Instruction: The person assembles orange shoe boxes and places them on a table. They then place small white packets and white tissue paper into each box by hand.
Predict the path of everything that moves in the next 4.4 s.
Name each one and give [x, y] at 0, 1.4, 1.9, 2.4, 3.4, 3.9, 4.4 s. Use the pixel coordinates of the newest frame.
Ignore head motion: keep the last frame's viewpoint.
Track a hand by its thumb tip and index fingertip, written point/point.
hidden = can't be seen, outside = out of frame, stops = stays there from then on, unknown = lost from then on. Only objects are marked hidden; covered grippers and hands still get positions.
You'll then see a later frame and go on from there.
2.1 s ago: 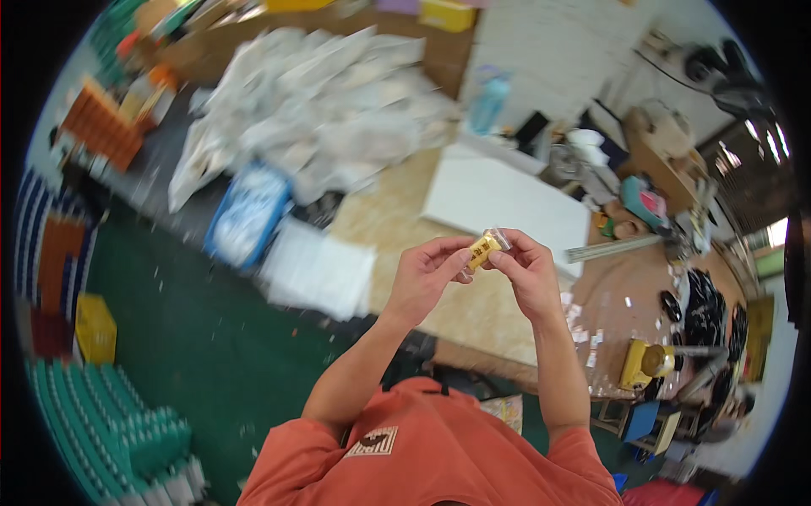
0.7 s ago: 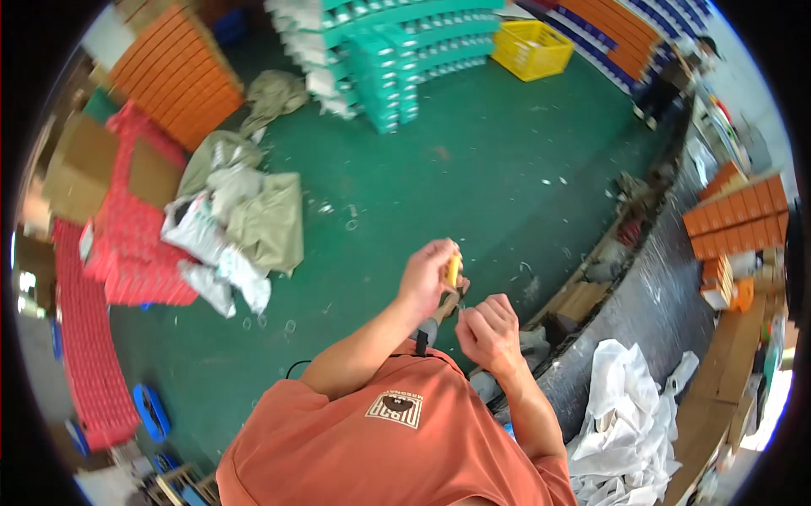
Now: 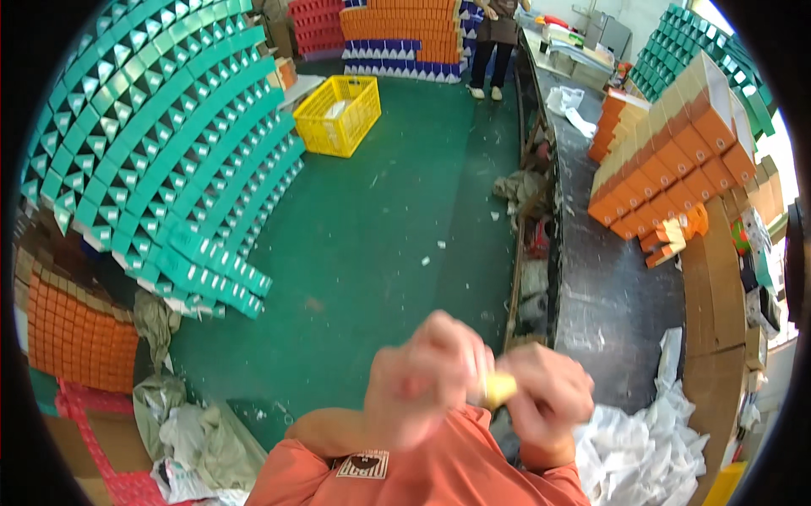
small yellow snack in clear wrapper: [497, 388] [398, 74] hidden hidden hidden hidden hidden
orange shoe box: hidden hidden hidden hidden [735, 137] [711, 117] [757, 165]
left hand: [457, 396]/[467, 378] [391, 72]/[392, 73] [330, 95]/[329, 97] [382, 102]/[382, 104] [546, 162]/[556, 150] [647, 188]/[641, 147] [659, 192]/[655, 172]
right hand: [502, 373]/[507, 367] [430, 85]/[433, 87] [466, 133]/[469, 137] [421, 111]/[428, 119] [619, 182]/[646, 214] [690, 124]/[731, 157] [754, 217]/[787, 267]

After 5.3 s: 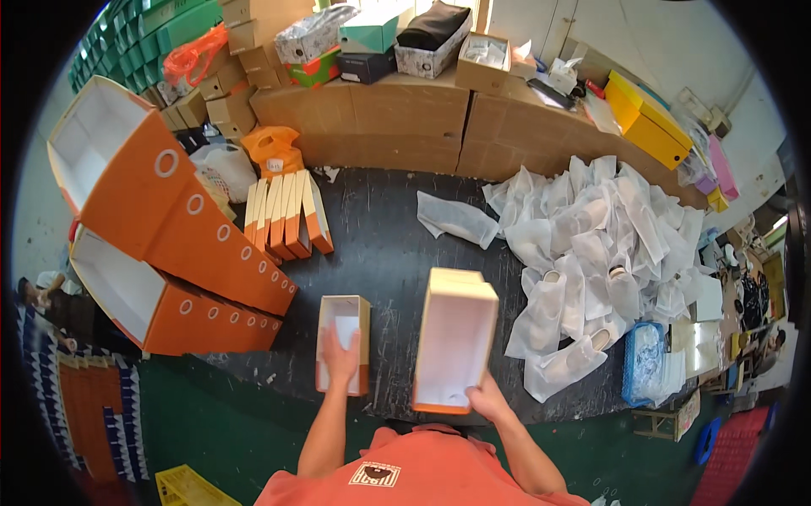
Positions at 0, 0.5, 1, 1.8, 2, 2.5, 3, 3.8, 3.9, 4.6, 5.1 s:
orange shoe box: [342, 344] [328, 342] [331, 343] [353, 298] [356, 232] [372, 187] stops
orange shoe box: [357, 345] [383, 331] [380, 338] [398, 296] [396, 227] [408, 190] stops
orange shoe box: [398, 341] [437, 337] [425, 332] [434, 313] [434, 236] [445, 195] stops
orange shoe box: [454, 342] [479, 299] [475, 310] [479, 309] [474, 230] [481, 198] stops
orange shoe box: hidden hidden hidden hidden hidden hidden hidden hidden [89, 252] [399, 323] [345, 358]
orange shoe box: hidden hidden hidden hidden hidden hidden hidden hidden [39, 264] [421, 338] [398, 342]
orange shoe box: hidden hidden hidden hidden hidden hidden hidden [83, 161] [60, 138] [482, 365] [485, 347]
shoe in white bag: [456, 219] [456, 219] [455, 221] [527, 243] hidden hidden hidden hidden hidden hidden hidden
left hand: [362, 335]/[333, 324] [360, 345]/[346, 326] [361, 351]/[351, 340] [372, 329]/[366, 313] [373, 260]/[373, 245] [385, 248]/[352, 234] [334, 405]/[269, 421] [297, 379]/[265, 349] [269, 374]/[233, 333] [390, 338]/[378, 324] [384, 366]/[364, 347]
right hand: [466, 388]/[460, 371] [491, 327]/[491, 328] [486, 244]/[494, 229] [494, 330]/[500, 308] [498, 257]/[498, 240] [505, 256]/[511, 243] [321, 286]/[332, 231] [108, 246]/[140, 118] [88, 241]/[123, 69] [471, 420]/[474, 405] [518, 376]/[524, 359]

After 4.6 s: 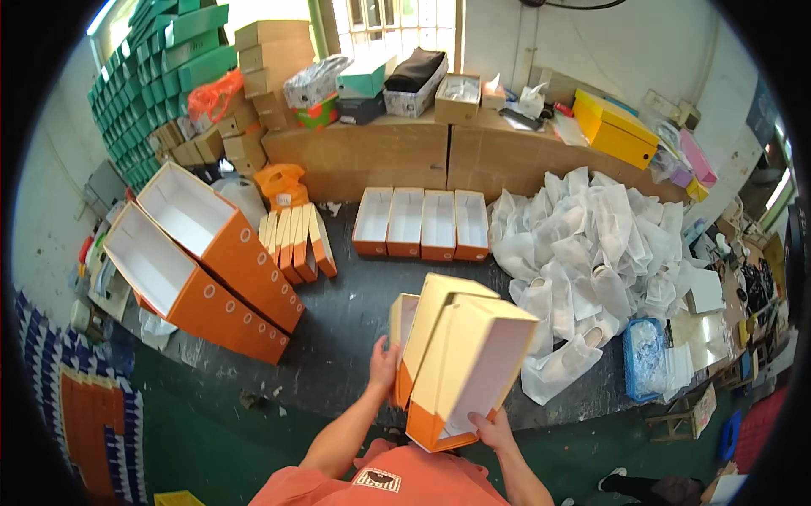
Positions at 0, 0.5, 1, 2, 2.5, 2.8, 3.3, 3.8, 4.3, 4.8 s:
orange shoe box: [403, 331] [354, 368] [360, 365] [381, 283] stops
orange shoe box: [421, 335] [403, 351] [406, 358] [419, 289] stops
orange shoe box: [441, 361] [450, 357] [457, 292] stops
orange shoe box: [482, 367] [483, 350] [515, 352] [495, 291] stops
orange shoe box: hidden hidden hidden hidden hidden hidden [463, 413] [424, 397] [402, 402] [417, 405]
orange shoe box: hidden hidden hidden hidden hidden hidden [523, 405] [471, 408] [447, 402] [463, 403]
orange shoe box: [150, 259] [150, 259] [150, 259] [176, 253] [127, 284] [62, 317] [544, 403] [546, 401] [484, 398] [497, 397]
shoe in white bag: [561, 367] [561, 367] [561, 367] [561, 367] [561, 367] [561, 367] [561, 367] [561, 367] [556, 367] [601, 332]
left hand: [395, 343]/[384, 334] [390, 376]/[371, 359] [386, 392]/[377, 371] [244, 299]/[195, 336] [175, 324]/[135, 367] [147, 394]/[84, 457] [450, 446]/[425, 421] [440, 416]/[435, 404] [423, 417]/[416, 406] [439, 417]/[433, 404]
right hand: [472, 415]/[474, 400] [514, 370]/[518, 354] [527, 367]/[529, 369] [303, 330]/[304, 302] [426, 389]/[429, 379] [423, 409]/[407, 389] [535, 451]/[531, 431] [554, 431]/[559, 411] [570, 365]/[575, 361] [524, 399]/[529, 390]

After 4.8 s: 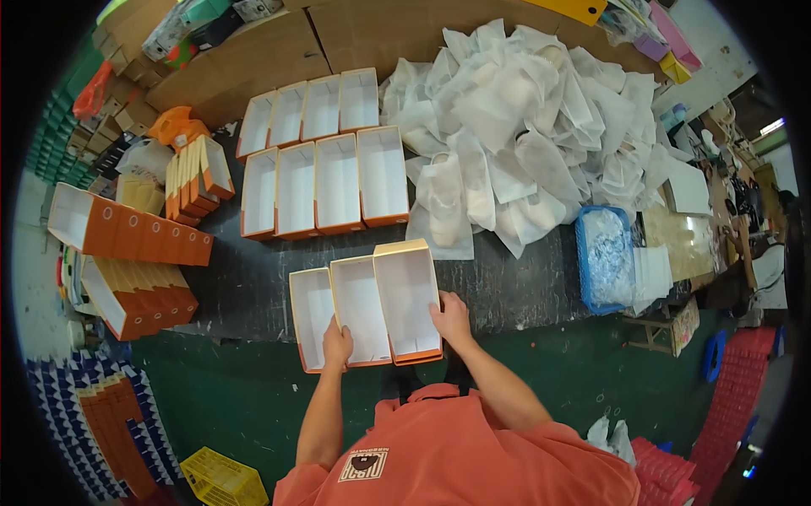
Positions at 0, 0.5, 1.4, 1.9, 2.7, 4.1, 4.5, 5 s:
orange shoe box: [312, 319] [334, 308] [444, 301] [421, 290] stops
orange shoe box: [360, 311] [384, 305] [489, 298] [479, 285] stops
orange shoe box: [408, 316] [436, 299] [542, 293] [539, 292] stops
orange shoe box: [408, 299] [543, 288] hidden hidden [573, 292] stops
orange shoe box: hidden hidden hidden hidden [255, 311] [278, 294] [267, 287] [267, 287]
orange shoe box: hidden hidden hidden hidden [252, 321] [309, 310] [295, 292] [295, 292]
orange shoe box: hidden hidden hidden hidden [262, 327] [341, 301] stops
orange shoe box: [73, 218] [73, 218] [73, 218] [70, 216] [284, 333] [392, 303] [382, 298] [382, 298]
left hand: [345, 327]/[339, 313] [365, 321]/[355, 305] [275, 296]/[246, 298] [165, 239]/[142, 255] [255, 320]/[255, 305] [300, 328]/[295, 305] [216, 237]/[209, 233] [182, 204]/[165, 218]
right hand: [430, 304]/[440, 291] [551, 301]/[554, 290] [521, 262]/[533, 245] [119, 259]/[117, 196] [315, 366]/[316, 355] [410, 317]/[426, 303] [253, 222]/[262, 210] [205, 187]/[221, 177]

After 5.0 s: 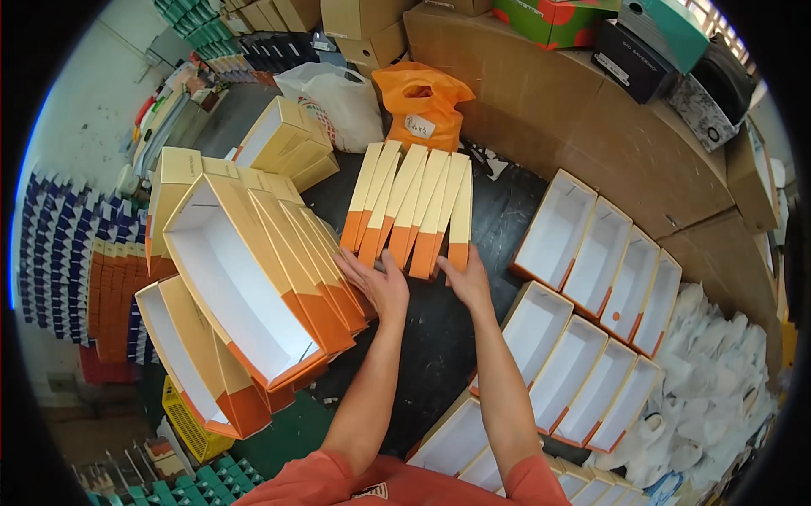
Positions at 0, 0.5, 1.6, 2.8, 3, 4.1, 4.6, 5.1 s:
orange shoe box: hidden hidden hidden [400, 334] [476, 214] [512, 198] stops
orange shoe box: hidden hidden hidden [503, 400] [527, 424] [480, 319] stops
orange shoe box: hidden hidden hidden [507, 440] [519, 454] [423, 448] [465, 449] [410, 426]
orange shoe box: [241, 281] [241, 281] [238, 270] [533, 479] [521, 499] [480, 471] [421, 421] [360, 400]
stack of nested orange shoe boxes: [203, 361] [203, 361] [203, 361] [203, 361] [203, 361] [203, 361] [205, 337] [196, 286]
bunch of orange box lids: [408, 209] [429, 211] [366, 179] stops
left hand: [387, 253]/[343, 248] [392, 242]/[372, 241] [336, 331]/[361, 316] [422, 358]/[422, 326] [498, 241]/[498, 218] [445, 336]/[429, 307] [299, 378]/[255, 370] [236, 350]/[232, 332]
right hand: [440, 257]/[460, 244] [464, 249]/[471, 233] [329, 323]/[326, 283] [488, 493]/[497, 481] [495, 505]/[501, 494] [457, 492]/[469, 481] [432, 446]/[447, 442] [372, 416]/[398, 407]

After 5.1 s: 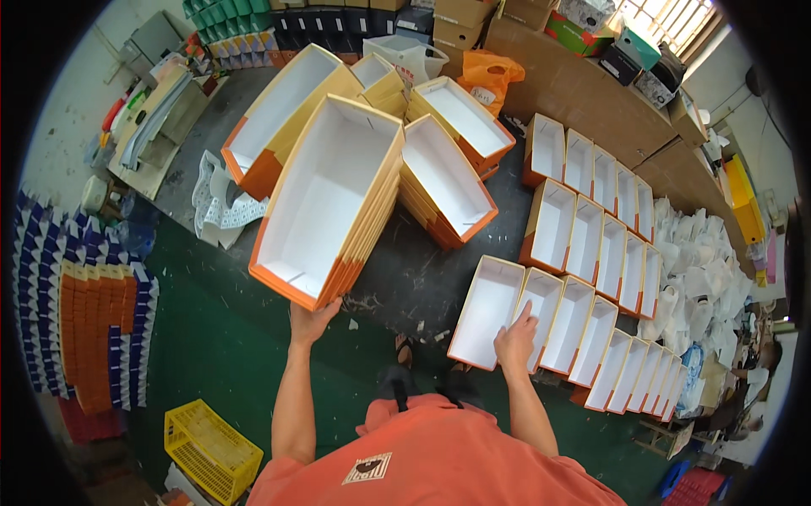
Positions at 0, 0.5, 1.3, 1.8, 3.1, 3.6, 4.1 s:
orange shoe box: hidden [409, 235] [389, 280] [390, 282] [387, 273] [396, 268] hidden
orange shoe box: hidden [420, 234] [428, 278] [433, 304] [435, 297] [451, 294] [533, 331]
orange shoe box: hidden [428, 231] [472, 227] [502, 225] [475, 195] [482, 197] [482, 197]
orange shoe box: [446, 177] [450, 230] [459, 305] [544, 217] [522, 211] stops
left hand: [339, 301]/[329, 282] [368, 306]/[363, 293] [381, 288]/[367, 265] [413, 316]/[404, 298] [432, 216]/[435, 202] [403, 311]/[397, 298] [467, 319]/[456, 294]
right hand: [501, 324]/[525, 302] [454, 281]/[458, 273] [464, 354]/[472, 323] [545, 259]/[549, 241] [533, 239]/[542, 227] [573, 388]/[586, 387] [584, 412]/[583, 411]

